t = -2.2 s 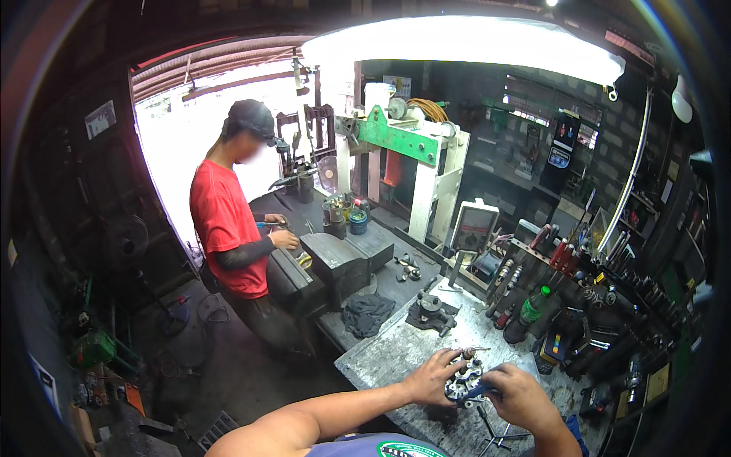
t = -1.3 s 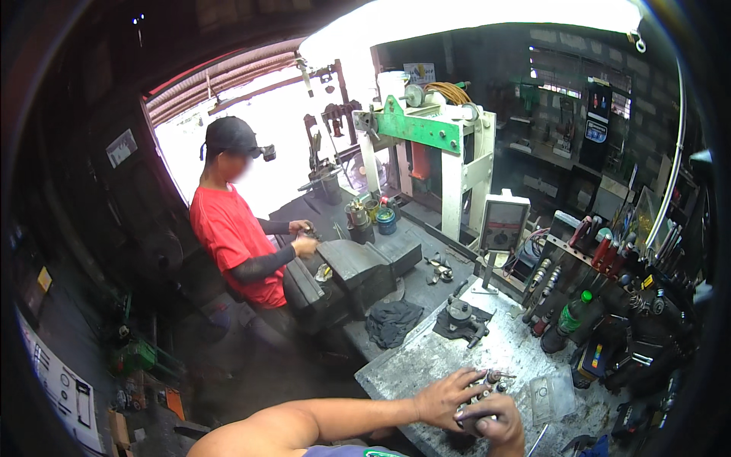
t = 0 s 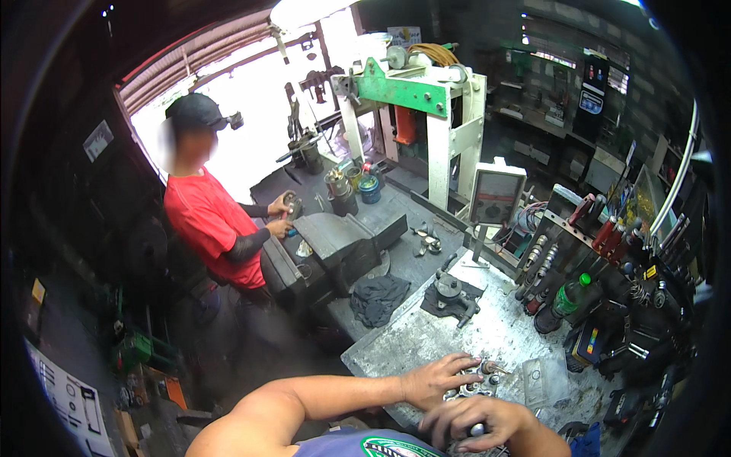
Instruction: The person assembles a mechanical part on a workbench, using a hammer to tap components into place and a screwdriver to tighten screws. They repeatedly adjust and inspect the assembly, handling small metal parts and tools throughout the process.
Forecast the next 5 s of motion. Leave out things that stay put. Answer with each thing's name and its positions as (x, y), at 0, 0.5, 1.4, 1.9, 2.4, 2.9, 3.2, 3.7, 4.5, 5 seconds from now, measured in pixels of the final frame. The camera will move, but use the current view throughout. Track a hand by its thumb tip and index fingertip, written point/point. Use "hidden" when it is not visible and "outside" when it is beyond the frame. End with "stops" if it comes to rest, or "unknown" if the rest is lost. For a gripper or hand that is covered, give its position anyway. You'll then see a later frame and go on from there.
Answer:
silver alternator: (477, 386) (471, 393) (470, 392) (472, 392) (470, 395) (466, 391) (469, 391) (470, 391) (459, 394) (459, 394)
blue-handled screwdriver: (475, 430) (474, 432) (471, 435) (453, 446) (434, 456) (528, 446) (528, 420) (528, 409) (488, 404) (473, 403)
left hand: (452, 411)/(482, 374) (450, 422)/(479, 381) (448, 416)/(482, 377) (446, 424)/(480, 384) (441, 418)/(476, 381) (429, 405)/(465, 365) (450, 415)/(464, 360) (450, 416)/(466, 361) (454, 424)/(472, 399) (473, 411)/(486, 394)
right hand: (453, 448)/(458, 438) (445, 456)/(454, 448) (452, 452)/(455, 448) (441, 450)/(454, 444) outside/(429, 452) (519, 441)/(507, 441) (526, 409)/(511, 413) (522, 399)/(507, 403) (466, 414)/(495, 397) (476, 424)/(492, 406)

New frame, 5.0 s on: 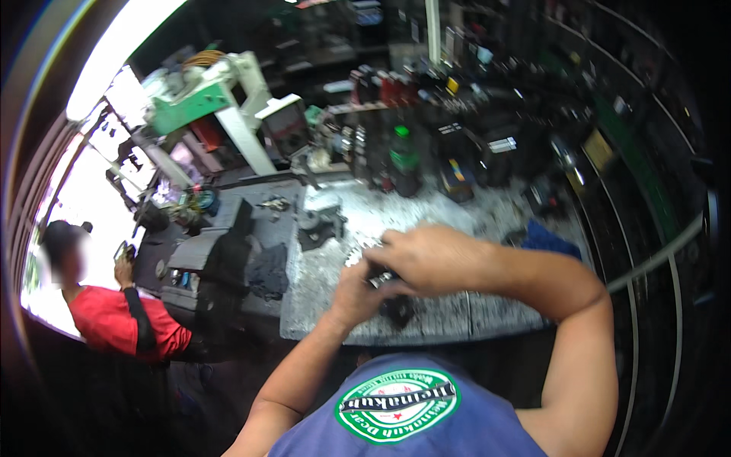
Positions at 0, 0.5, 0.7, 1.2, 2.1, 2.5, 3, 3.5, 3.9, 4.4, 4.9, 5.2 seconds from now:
blue-handled screwdriver: (380, 272) (410, 256) (404, 262) (409, 258) (411, 263) (408, 264) (414, 258) (408, 259) stops
left hand: (393, 281)/(389, 261) (408, 277)/(404, 249) (410, 279)/(406, 249) (412, 279)/(407, 248) (411, 282)/(408, 250) (413, 280)/(408, 246) (412, 280)/(407, 248) (413, 276)/(405, 244) (411, 277)/(407, 250) stops
right hand: (391, 280)/(391, 259) (405, 278)/(408, 250) (400, 282)/(404, 253) (417, 280)/(408, 253) (415, 277)/(417, 249) (405, 285)/(412, 257) (411, 280)/(415, 256) (401, 280)/(405, 249) (407, 280)/(405, 260) (401, 286)/(405, 259) (419, 274)/(413, 254) (400, 277)/(419, 254)

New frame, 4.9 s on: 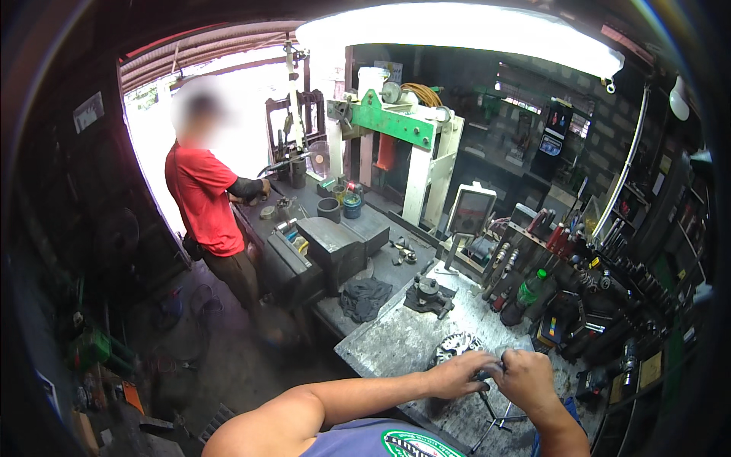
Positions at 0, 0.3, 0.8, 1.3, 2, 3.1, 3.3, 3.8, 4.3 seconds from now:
silver alternator: (458, 350) (458, 350) (458, 350) (470, 363) (467, 362) (469, 360) (471, 359) (465, 370) (468, 361)
blue-handled screwdriver: (491, 371) (495, 368) (493, 365) (490, 375) (485, 380) (475, 365) (466, 376) (471, 372) (477, 368)
left hand: (484, 379)/(495, 361) (482, 380)/(495, 363) (480, 379)/(493, 362) (451, 387)/(465, 339) (453, 384)/(461, 345) (449, 385)/(468, 348) (450, 379)/(469, 348) (452, 388)/(465, 353) (449, 384)/(470, 348)
right hand: (494, 380)/(502, 364) (486, 374)/(508, 366) (491, 371)/(502, 363) (480, 379)/(484, 365) (467, 365)/(469, 367) (467, 369)/(459, 372) (455, 389)/(458, 387) (465, 382)/(468, 386) (460, 372)/(464, 375)

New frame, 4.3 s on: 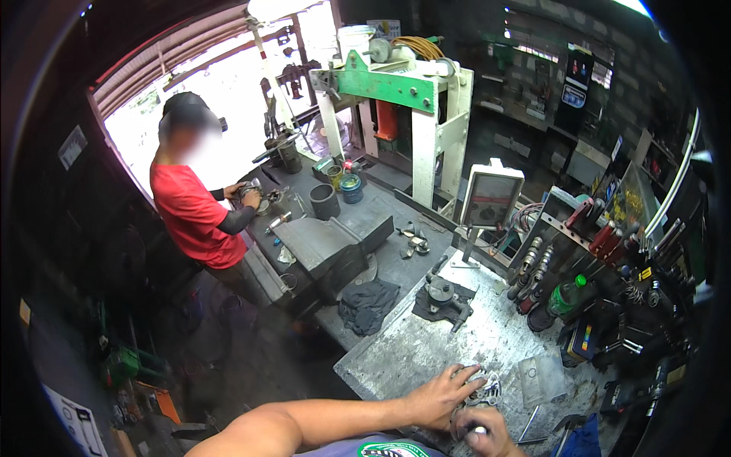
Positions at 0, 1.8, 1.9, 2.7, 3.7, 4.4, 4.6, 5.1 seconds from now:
silver alternator: (481, 393) (475, 412) (478, 413) (485, 421) outside stops
blue-handled screwdriver: (477, 432) (535, 454) (539, 450) (519, 432) (485, 414) (486, 417) (487, 410) (489, 412)
left hand: (458, 415)/(485, 376) (431, 409)/(477, 372) (428, 406)/(474, 368) (443, 415)/(476, 369) (472, 428)/(490, 397) (478, 425)/(498, 404) (473, 418)/(488, 403) (475, 427)/(492, 412)
right hand: (454, 437)/(461, 437) (525, 456)/(516, 450) (538, 448)/(526, 445) (509, 428)/(496, 429) (491, 431)/(504, 413) (483, 436)/(503, 419) (486, 432)/(508, 416) (496, 432)/(509, 412)

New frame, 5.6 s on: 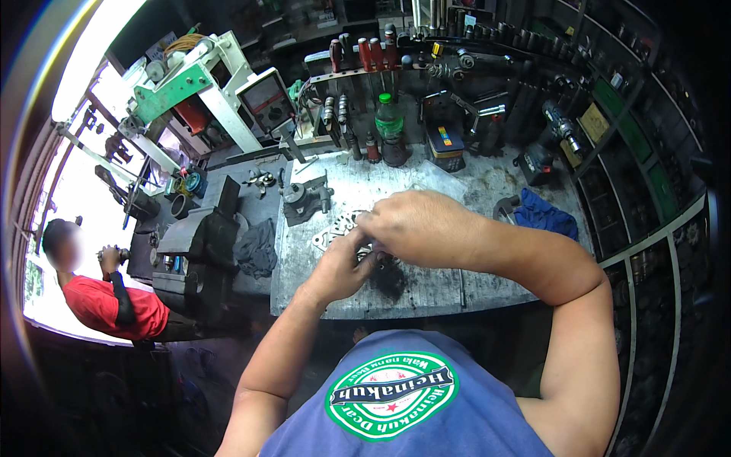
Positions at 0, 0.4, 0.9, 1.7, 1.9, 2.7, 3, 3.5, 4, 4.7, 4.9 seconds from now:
silver alternator: (360, 242) (360, 242) (360, 242) (360, 242) (360, 242) (360, 242) (324, 250) (337, 244) (334, 228) stops
blue-handled screwdriver: (367, 244) (374, 234) (366, 248) (367, 243) (366, 248) (365, 244) (387, 247) (391, 232) (380, 246) (386, 239) (378, 249)
left hand: (383, 259)/(379, 232) (385, 257)/(380, 224) (379, 264)/(376, 238) (380, 255)/(377, 232) (381, 262)/(377, 241) (374, 265)/(369, 231) (339, 276)/(328, 209) (374, 273)/(351, 217) (371, 277)/(354, 220) (375, 277)/(356, 222) (371, 282)/(361, 221)
right hand: (370, 253)/(376, 230) (396, 253)/(393, 227) (374, 253)/(370, 226) (387, 251)/(381, 231) (379, 254)/(373, 232) (376, 260)/(368, 235) (388, 260)/(366, 243) (386, 247)/(373, 252) (378, 273)/(381, 269) (366, 256)/(373, 251) (380, 274)/(385, 263)

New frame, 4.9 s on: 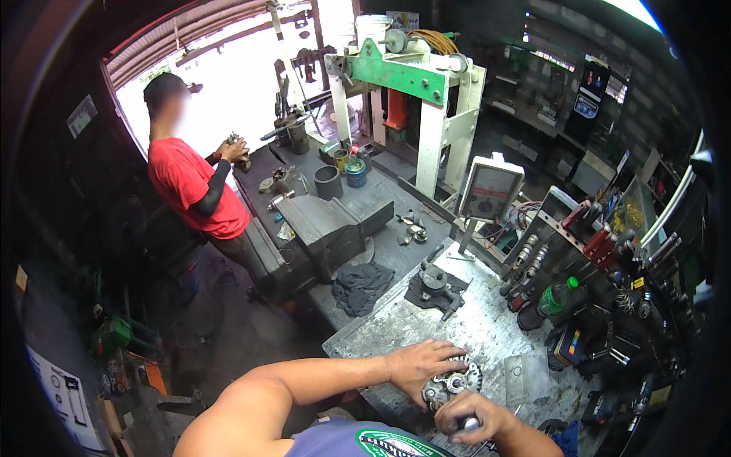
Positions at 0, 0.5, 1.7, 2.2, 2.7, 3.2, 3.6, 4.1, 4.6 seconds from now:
silver alternator: (452, 385) (464, 377) (465, 379) (460, 381) (460, 381) (470, 385) (471, 396) (466, 396) (453, 389)
blue-handled screwdriver: (467, 424) (452, 451) (437, 454) (445, 453) (445, 449) (445, 444) (507, 432) (495, 421) (475, 421)
left hand: (423, 407)/(466, 363) (417, 417)/(449, 371) (417, 410)/(446, 368) (412, 415)/(442, 368) (411, 415)/(444, 369) (410, 389)/(452, 351) (427, 403)/(437, 344) (425, 403)/(439, 347) (426, 406)/(449, 347)
right hand: (450, 444)/(460, 435) (432, 448)/(443, 445) (423, 446)/(433, 443) (439, 447)/(434, 437) (442, 445)/(435, 436) (416, 442)/(430, 440) (504, 424)/(493, 430) (483, 421)/(472, 418) (456, 428)/(454, 425)

